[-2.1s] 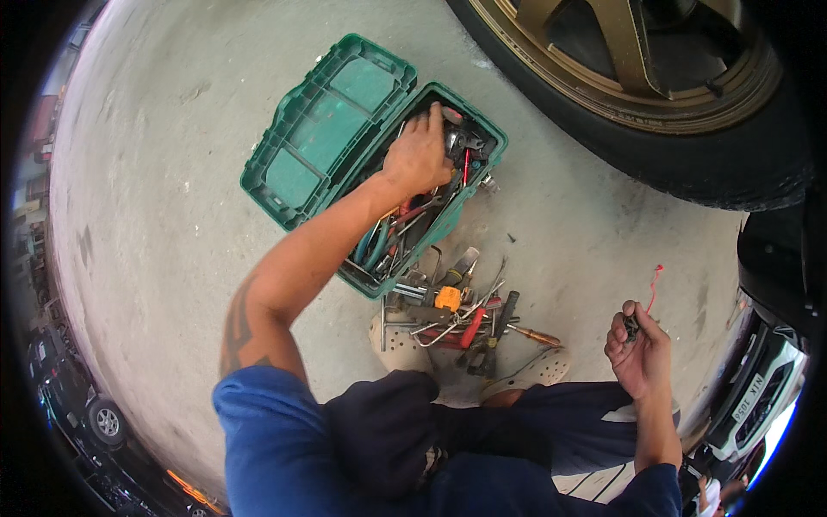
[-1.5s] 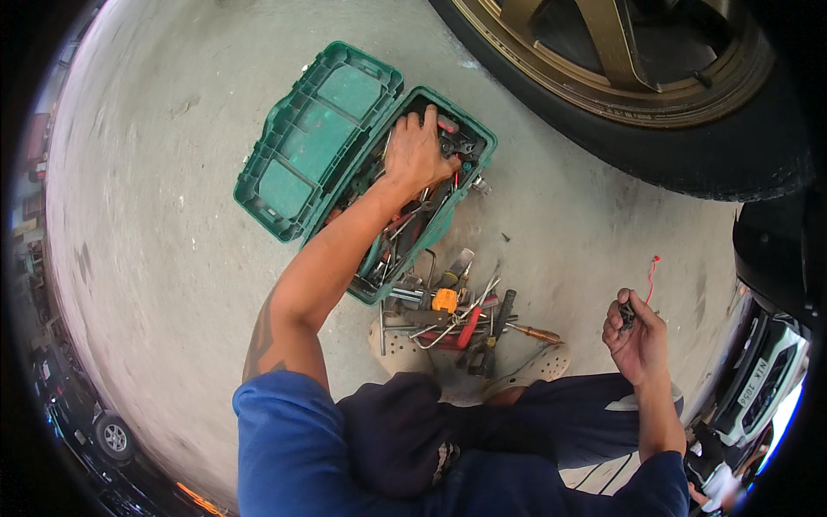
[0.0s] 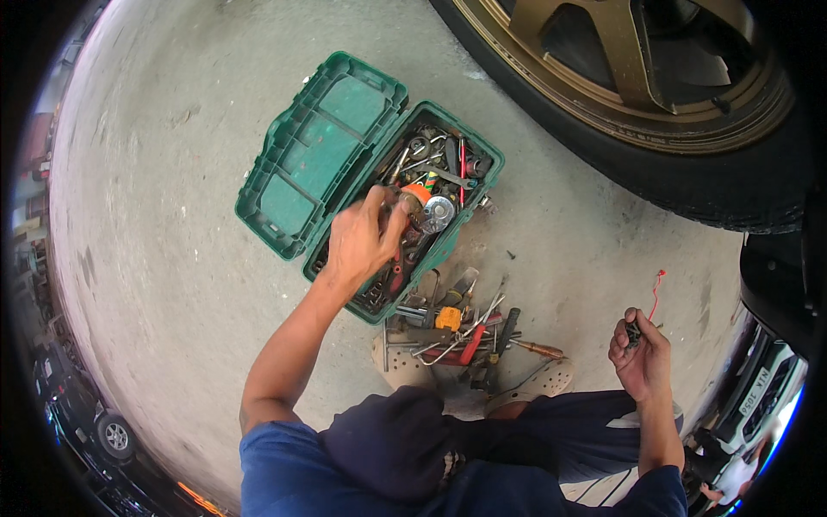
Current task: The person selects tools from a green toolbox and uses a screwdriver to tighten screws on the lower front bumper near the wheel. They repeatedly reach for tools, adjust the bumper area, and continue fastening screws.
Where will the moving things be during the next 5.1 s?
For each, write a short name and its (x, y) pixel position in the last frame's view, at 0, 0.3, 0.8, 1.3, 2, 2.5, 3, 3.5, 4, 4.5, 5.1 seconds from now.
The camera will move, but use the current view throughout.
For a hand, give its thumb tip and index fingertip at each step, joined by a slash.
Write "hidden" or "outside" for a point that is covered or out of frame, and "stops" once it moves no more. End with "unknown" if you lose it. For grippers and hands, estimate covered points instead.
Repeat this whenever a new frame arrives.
handful of small black screws and clips: (633, 333) (631, 334) (637, 334) (636, 327) (634, 322) (632, 312) (625, 309) (639, 309) (634, 312) (628, 315) (632, 326)
orange tape roll: (415, 194) hidden hidden hidden hidden (396, 236) stops
thin red pen-like tool: (461, 171) (461, 171) (453, 187) (425, 195) stops
left hand: (402, 210)/(390, 201) (448, 165)/(459, 151) (441, 168)/(432, 162) (408, 181)/(408, 169) (417, 195)/(414, 189) (415, 191)/(422, 176) (462, 204)/(454, 189) (431, 211)/(420, 196) (442, 185)/(437, 184) (449, 179)/(443, 172) (456, 183)/(443, 173)
right hand: (643, 310)/(630, 317) (641, 311)/(628, 319) (647, 313)/(634, 321) (646, 304)/(633, 314) (645, 301)/(631, 310) (642, 291)/(628, 300) (633, 287)/(620, 295) (648, 288)/(636, 294) unknown

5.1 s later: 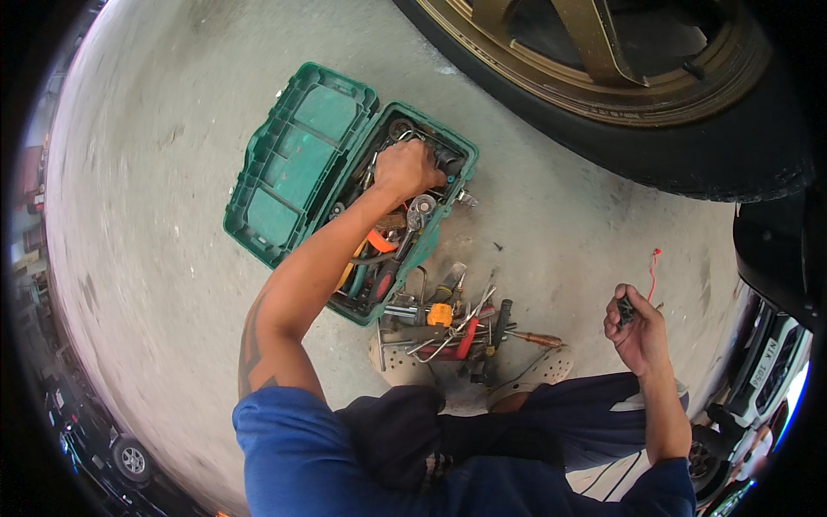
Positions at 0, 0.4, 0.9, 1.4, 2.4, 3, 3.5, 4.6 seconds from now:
handful of small black screws and clips: (625, 309) (626, 311) (620, 302) (624, 298) (553, 269) (534, 266) hidden (533, 262)
orange tape roll: (380, 240) (380, 240) (380, 240) (380, 240) (380, 240) (380, 240) (379, 228) (398, 241)
left hand: (436, 180)/(423, 171) (421, 149)/(408, 141) (449, 186)/(463, 161) (445, 195)/(437, 169) (409, 205)/(376, 175) (354, 257)/(326, 234) (377, 245)/(335, 225) (403, 256)/(378, 233)
right hand: (633, 285)/(620, 294) (636, 288)/(621, 298) (627, 279)/(614, 288) (627, 275)/(614, 281) (548, 253)/(539, 257) (520, 265)/(513, 248) (372, 192)/(368, 171) (366, 213)/(358, 198)

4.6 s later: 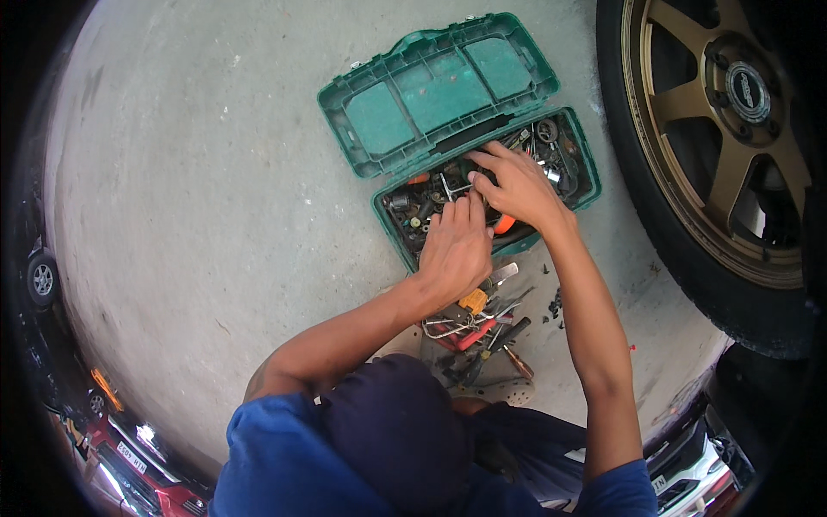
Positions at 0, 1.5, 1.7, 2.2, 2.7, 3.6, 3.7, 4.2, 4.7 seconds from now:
orange tape roll: (504, 224) (509, 222) (508, 223) hidden hidden (487, 232) (488, 232) (489, 231) (500, 219)
small green glue gun: hidden (486, 201) (486, 203) (495, 221) (502, 220) (506, 210) (506, 211) (508, 210) (510, 173)
left hand: (486, 235)/(475, 201) (447, 220)/(461, 171) (444, 225)/(457, 177) (455, 246)/(455, 203) (467, 241)/(450, 187) (467, 245)/(445, 203) (462, 251)/(443, 210) (463, 253)/(440, 212) (460, 223)/(453, 196)
right hand: (479, 178)/(473, 158) (479, 215)/(495, 183) (478, 216)/(494, 183) (486, 227)/(499, 196) (492, 227)/(506, 203) (495, 215)/(510, 192) (495, 215)/(509, 193) (496, 216)/(510, 196) (508, 182)/(522, 164)

